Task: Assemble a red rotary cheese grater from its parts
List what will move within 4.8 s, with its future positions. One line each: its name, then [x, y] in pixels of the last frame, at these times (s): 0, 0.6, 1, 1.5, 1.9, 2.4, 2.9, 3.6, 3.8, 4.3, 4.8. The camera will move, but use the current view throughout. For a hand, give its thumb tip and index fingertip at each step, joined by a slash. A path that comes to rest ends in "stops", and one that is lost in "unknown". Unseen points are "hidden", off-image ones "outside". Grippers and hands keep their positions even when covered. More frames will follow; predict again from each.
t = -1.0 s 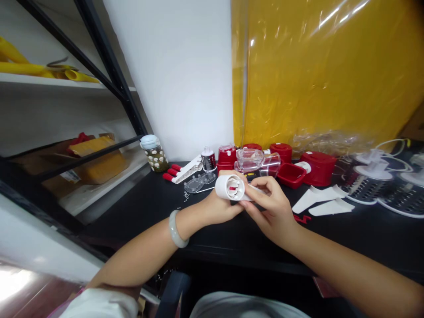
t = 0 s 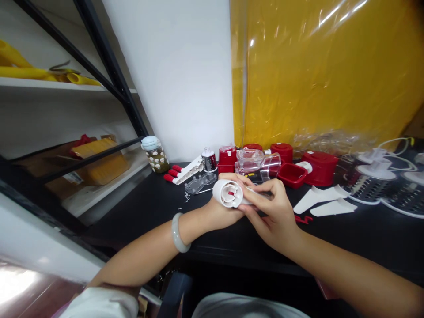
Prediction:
white plastic crank handle: [237, 194] [238, 194] [238, 194] [237, 195] [238, 194] [237, 185] [231, 186] [234, 189] stops
left hand: [263, 213]/[247, 182] [261, 209]/[245, 181] [261, 211]/[246, 181] [256, 213]/[236, 184] [256, 210]/[237, 187] [254, 214]/[252, 176] [234, 174]/[229, 165] [241, 189]/[244, 169] [242, 191]/[245, 170] [242, 188]/[243, 173] [243, 191]/[245, 174]
right hand: [244, 204]/[237, 187] [245, 205]/[239, 186] [246, 206]/[238, 188] [245, 205]/[238, 189] [245, 203]/[237, 191] [245, 198]/[241, 185] [248, 183]/[242, 170] [255, 187]/[245, 187] [255, 189]/[245, 191] [247, 191]/[248, 178] [243, 192]/[241, 167]

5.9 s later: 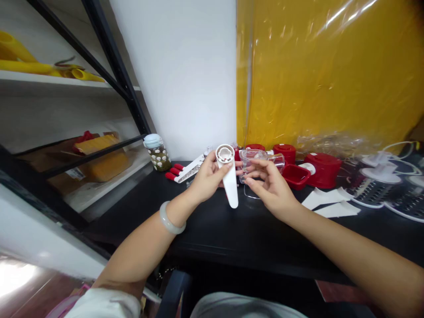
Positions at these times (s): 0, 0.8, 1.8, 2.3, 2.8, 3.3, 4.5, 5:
white plastic crank handle: [229, 176] [231, 171] [234, 171] [235, 171] [237, 173] [233, 179] [232, 177] [199, 166]
left hand: [235, 165]/[230, 156] [237, 170]/[230, 155] [245, 178]/[238, 165] [244, 174]/[239, 165] [244, 177]/[241, 168] [240, 174]/[237, 167] [239, 172]/[238, 166] [209, 169]/[208, 166]
right hand: [247, 181]/[250, 162] [236, 198]/[235, 196] [239, 185]/[235, 196] [240, 186]/[235, 193] [236, 192]/[236, 193] [231, 200]/[232, 197] [232, 205]/[232, 192] [214, 198]/[213, 190]

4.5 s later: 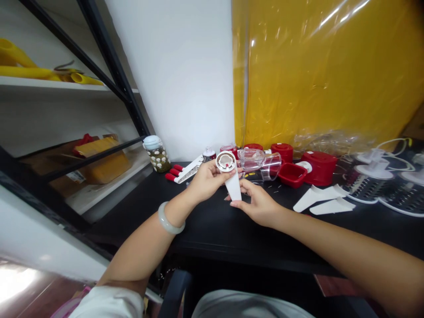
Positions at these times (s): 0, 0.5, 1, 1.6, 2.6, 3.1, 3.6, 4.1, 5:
white plastic crank handle: [231, 177] [198, 167] [191, 178] [201, 184] [213, 205] [214, 209] [213, 210] stops
left hand: [237, 172]/[236, 165] [208, 169]/[207, 166] [198, 185]/[197, 185] [211, 190]/[208, 190] [224, 213]/[225, 213] [226, 218]/[225, 216] [225, 219]/[224, 217] [223, 217]/[222, 216] [223, 215]/[221, 215]
right hand: [231, 204]/[231, 191] [214, 197]/[213, 190] [192, 199]/[190, 197] [217, 193]/[213, 198] [240, 202]/[237, 204] [238, 204]/[238, 206] [238, 206]/[238, 206] [237, 206]/[236, 205] [239, 210]/[233, 202]

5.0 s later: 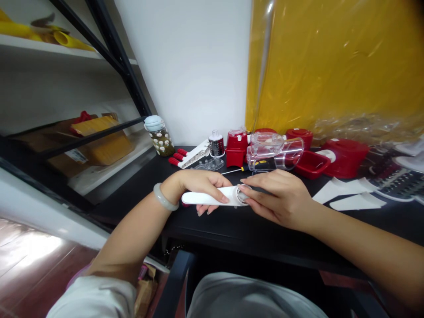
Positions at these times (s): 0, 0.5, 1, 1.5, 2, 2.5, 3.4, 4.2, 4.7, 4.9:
white plastic crank handle: [217, 197] [217, 196] [217, 196] [202, 186] [197, 178] [198, 180] [204, 182] [211, 180] stops
black and yellow screwdriver: [242, 169] [242, 169] [242, 169] [242, 169] [241, 168] [240, 169] [255, 135] [278, 204] [271, 208] [270, 208]
left hand: [230, 205]/[228, 205] [231, 205]/[228, 205] [230, 204]/[229, 204] [212, 193]/[214, 195] [207, 185]/[211, 184] [207, 188]/[209, 185] [214, 190]/[216, 186] [222, 184]/[221, 181] [219, 185]/[219, 181] [218, 184]/[218, 180]
right hand: [250, 201]/[243, 192] [250, 200]/[243, 193] [250, 197]/[242, 193] [251, 173]/[237, 160] [247, 175]/[239, 173] [236, 172]/[235, 172] [252, 139]/[245, 142] [285, 205]/[269, 202] [273, 206]/[252, 200] [266, 206]/[247, 199]

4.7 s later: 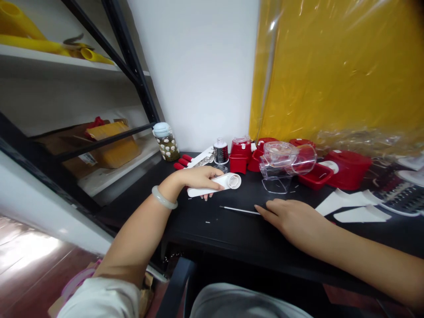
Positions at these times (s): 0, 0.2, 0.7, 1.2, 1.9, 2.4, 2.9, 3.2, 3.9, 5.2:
white plastic crank handle: [215, 186] [214, 185] [212, 182] [210, 181] [208, 179] [203, 176] [208, 178] [207, 179] [211, 184] [211, 186]
black and yellow screwdriver: [276, 216] [274, 216] [272, 217] [272, 217] [272, 217] [272, 217] [273, 216] [276, 200] [285, 194] [284, 195]
left hand: [224, 191]/[224, 187] [223, 190]/[223, 187] [222, 187]/[221, 184] [221, 187]/[218, 183] [218, 183]/[217, 180] [213, 178]/[211, 175] [217, 184]/[217, 179] [217, 182]/[217, 179] [220, 187]/[219, 184] [221, 190]/[221, 186]
right hand: [277, 214]/[256, 208] [270, 214]/[251, 206] [243, 220]/[229, 210] [211, 225]/[207, 221] [211, 209]/[214, 208] [223, 185]/[225, 184] [269, 222]/[272, 212] [276, 203]/[281, 209] [286, 199]/[293, 206] [285, 201]/[291, 207]

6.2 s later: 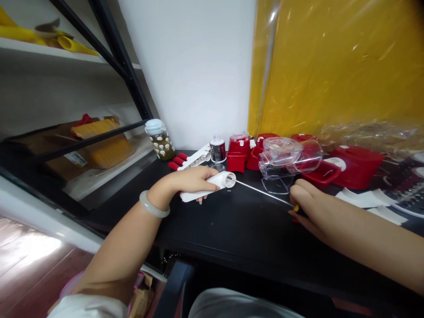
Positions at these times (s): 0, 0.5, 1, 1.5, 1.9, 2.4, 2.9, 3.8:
white plastic crank handle: [209, 186] [207, 185] [207, 186] [203, 180] [218, 173] [222, 180] [221, 185] [217, 183]
black and yellow screwdriver: [295, 208] [300, 203] [305, 196] [315, 173] [330, 179] [352, 128] [286, 110] [277, 139]
left hand: [219, 192]/[219, 188] [218, 189]/[217, 185] [219, 192]/[218, 189] [216, 187]/[214, 185] [225, 180]/[226, 178] [239, 194]/[228, 186] [234, 201]/[223, 193] [227, 195]/[226, 181]

